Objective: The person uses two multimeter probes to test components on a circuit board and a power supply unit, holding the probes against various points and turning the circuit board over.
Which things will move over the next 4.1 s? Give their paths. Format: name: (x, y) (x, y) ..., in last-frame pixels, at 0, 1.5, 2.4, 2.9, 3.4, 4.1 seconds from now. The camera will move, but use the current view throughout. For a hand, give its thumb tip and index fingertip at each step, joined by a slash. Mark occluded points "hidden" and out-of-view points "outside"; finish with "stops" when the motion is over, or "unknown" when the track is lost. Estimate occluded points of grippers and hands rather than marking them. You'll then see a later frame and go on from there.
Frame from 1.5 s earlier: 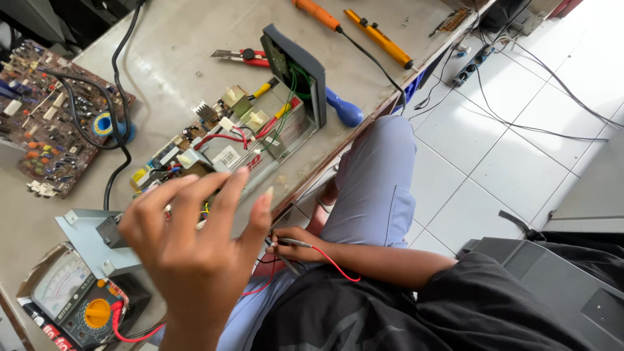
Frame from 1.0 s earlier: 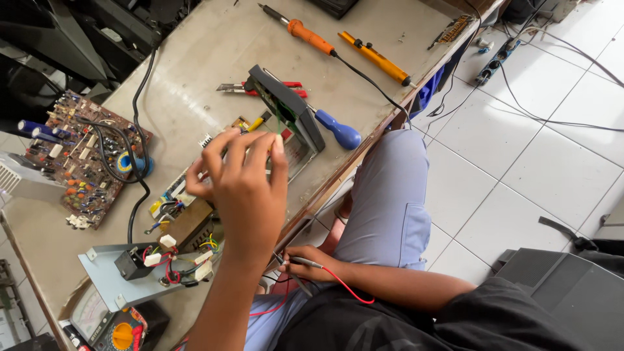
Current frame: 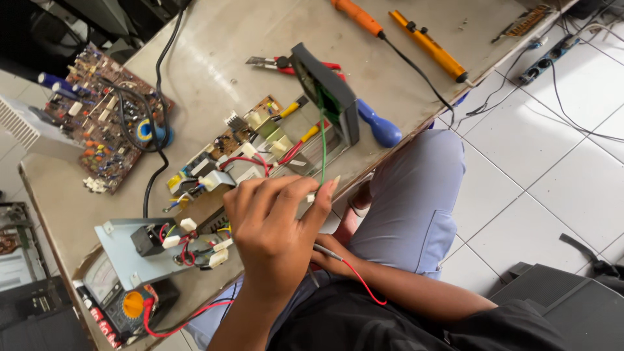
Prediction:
grey multimeter probe with red lead: (327, 252) (438, 261) (370, 268) (364, 227) (325, 212) (346, 245)
grey multimeter probe with black lead: hidden (394, 227) outside (279, 280) (263, 271) (253, 286)
green wires with white connector: (323, 144) (318, 147) (295, 147) (295, 147) (286, 150) (310, 149)
left hand: (330, 180)/(317, 185) (319, 210)/(327, 201) (296, 311)/(307, 269) (277, 232)/(270, 184) (252, 226)/(228, 184) (256, 229)/(276, 191)
right hand: (298, 251)/(303, 256) (398, 229)/(396, 204) (325, 232)/(350, 226) (335, 233)/(329, 198) (282, 226)/(279, 196) (296, 248)/(296, 207)

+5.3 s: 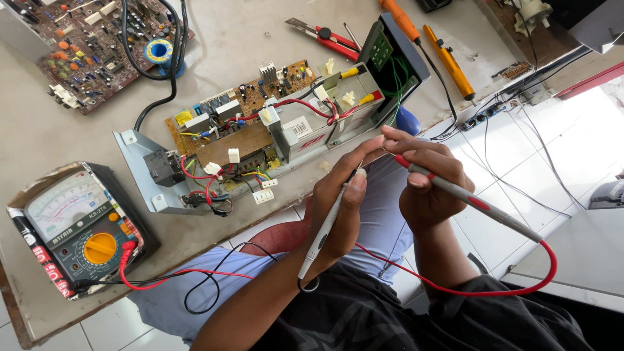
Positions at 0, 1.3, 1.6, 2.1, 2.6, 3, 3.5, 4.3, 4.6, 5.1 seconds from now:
grey multimeter probe with red lead: (466, 197) (471, 151) (484, 158) (498, 161) (506, 164) (515, 167) (516, 171) (522, 194) stops
grey multimeter probe with black lead: (326, 226) (318, 220) (337, 207) (338, 214) (370, 154) (378, 139) (371, 132) stops
green wires with white connector: (396, 109) (387, 111) (389, 110) (393, 112) (400, 108) (402, 118) (399, 116) (400, 123) stops
left hand: (355, 174)/(378, 139) (357, 167)/(386, 143) (349, 149)/(334, 138) (370, 181)/(376, 128) (395, 120)/(385, 96) (395, 113)/(380, 85) (392, 105)/(378, 74) (385, 104)/(372, 75) stops
right hand: (411, 185)/(405, 155) (424, 153)/(393, 145) (431, 155)/(400, 145) (451, 161)/(423, 148) (458, 161)/(428, 146) (462, 163)/(431, 148) (461, 168)/(431, 151) (464, 190)/(435, 171) stops

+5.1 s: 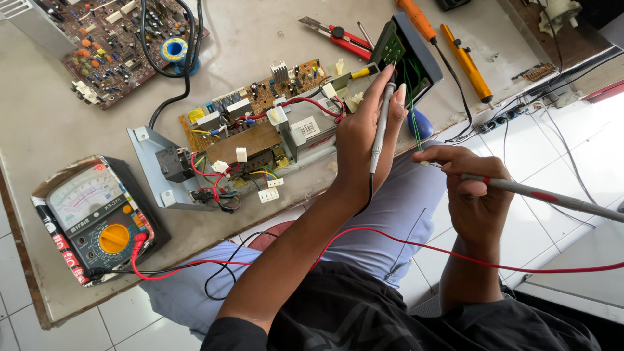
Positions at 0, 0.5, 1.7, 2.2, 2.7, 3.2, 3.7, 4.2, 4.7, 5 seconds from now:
grey multimeter probe with black lead: (381, 125) (381, 123) (398, 142) (400, 142) (391, 124) (375, 178) (377, 181) (378, 181) (382, 181) (385, 182)
left hand: (399, 102)/(389, 69) (397, 99)/(389, 70) (390, 126)/(385, 134) (397, 128)/(388, 132) (402, 116)/(392, 102) (390, 151)/(402, 131) (409, 161)/(416, 151) (407, 153)/(415, 150) (409, 155)/(418, 151) (411, 154)/(424, 152)

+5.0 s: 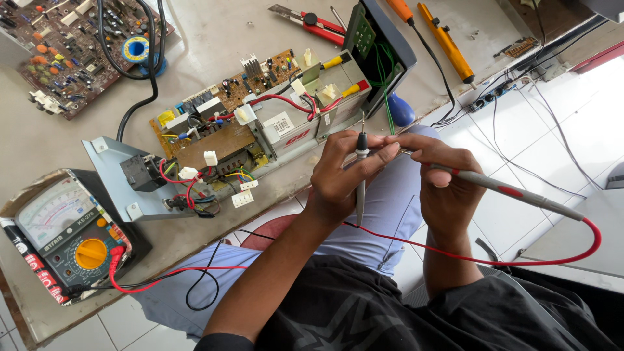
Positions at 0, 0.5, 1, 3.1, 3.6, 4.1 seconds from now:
grey multimeter probe with red lead: (503, 188) (519, 181) (516, 180) hidden hidden hidden
grey multimeter probe with black lead: (362, 179) (360, 160) (370, 127) (391, 130) (390, 128) (370, 126)
left hand: (387, 148)/(398, 147) (378, 146)/(384, 110) (382, 106)/(358, 82) (372, 114)/(374, 106) (373, 112)/(376, 107) (373, 115)/(365, 107)
right hand: (435, 183)/(413, 157) (458, 171)/(435, 148) (458, 174)/(438, 152) unknown

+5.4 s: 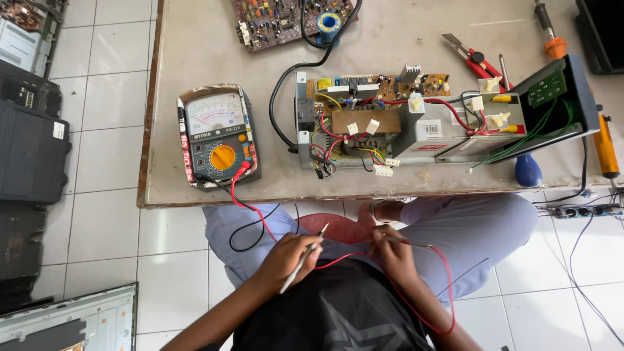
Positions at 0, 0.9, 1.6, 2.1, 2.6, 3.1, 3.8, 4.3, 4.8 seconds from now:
grey multimeter probe with red lead: (405, 243) (377, 227) (379, 228) (452, 279) (429, 253) (416, 255) (508, 230) (393, 88) (380, 82)
grey multimeter probe with black lead: (301, 262) (259, 288) (260, 285) (291, 264) (284, 228) (290, 211) (305, 205) (311, 209) (311, 209)
left hand: (318, 254)/(322, 241) (270, 271)/(273, 264) (268, 272)/(273, 264) (301, 255)/(289, 246) (297, 207)/(300, 198) (309, 191)/(307, 187) (316, 185)/(312, 186) (319, 193)/(315, 189) (319, 194)/(314, 191)
right hand: (385, 229)/(377, 232) (367, 225)/(360, 223) (360, 231)/(359, 224) (411, 270)/(400, 246) (407, 244)/(400, 235) (389, 243)/(383, 234) (495, 222)/(503, 204) (343, 97)/(348, 101) (337, 98)/(344, 104)

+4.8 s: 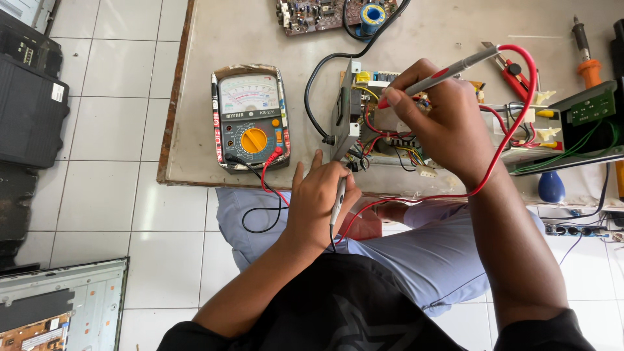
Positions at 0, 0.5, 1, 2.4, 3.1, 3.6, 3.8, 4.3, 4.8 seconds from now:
grey multimeter probe with red lead: (439, 77) (415, 108) (401, 100) (393, 262) (390, 231) (387, 230) (388, 229) (448, 280) (514, 275)
grey multimeter probe with black lead: (338, 199) (339, 200) (341, 199) (332, 220) (333, 222) (337, 221) (337, 220) (308, 233) (375, 81)
left hand: (348, 185)/(344, 181) (346, 185)/(343, 182) (347, 183)/(344, 182) (346, 204)/(344, 196) (347, 206)/(345, 199) (349, 207)/(347, 198) (349, 207)/(347, 198) (324, 233)/(317, 219) (405, 44)/(410, 26)
right hand: (392, 88)/(395, 96) (370, 118)/(374, 117) (365, 119)/(379, 124) (369, 247)/(368, 238) (372, 219)/(375, 217) (371, 222)/(373, 220) (372, 222)/(373, 219) (426, 301)/(422, 279) (524, 261)/(523, 261)

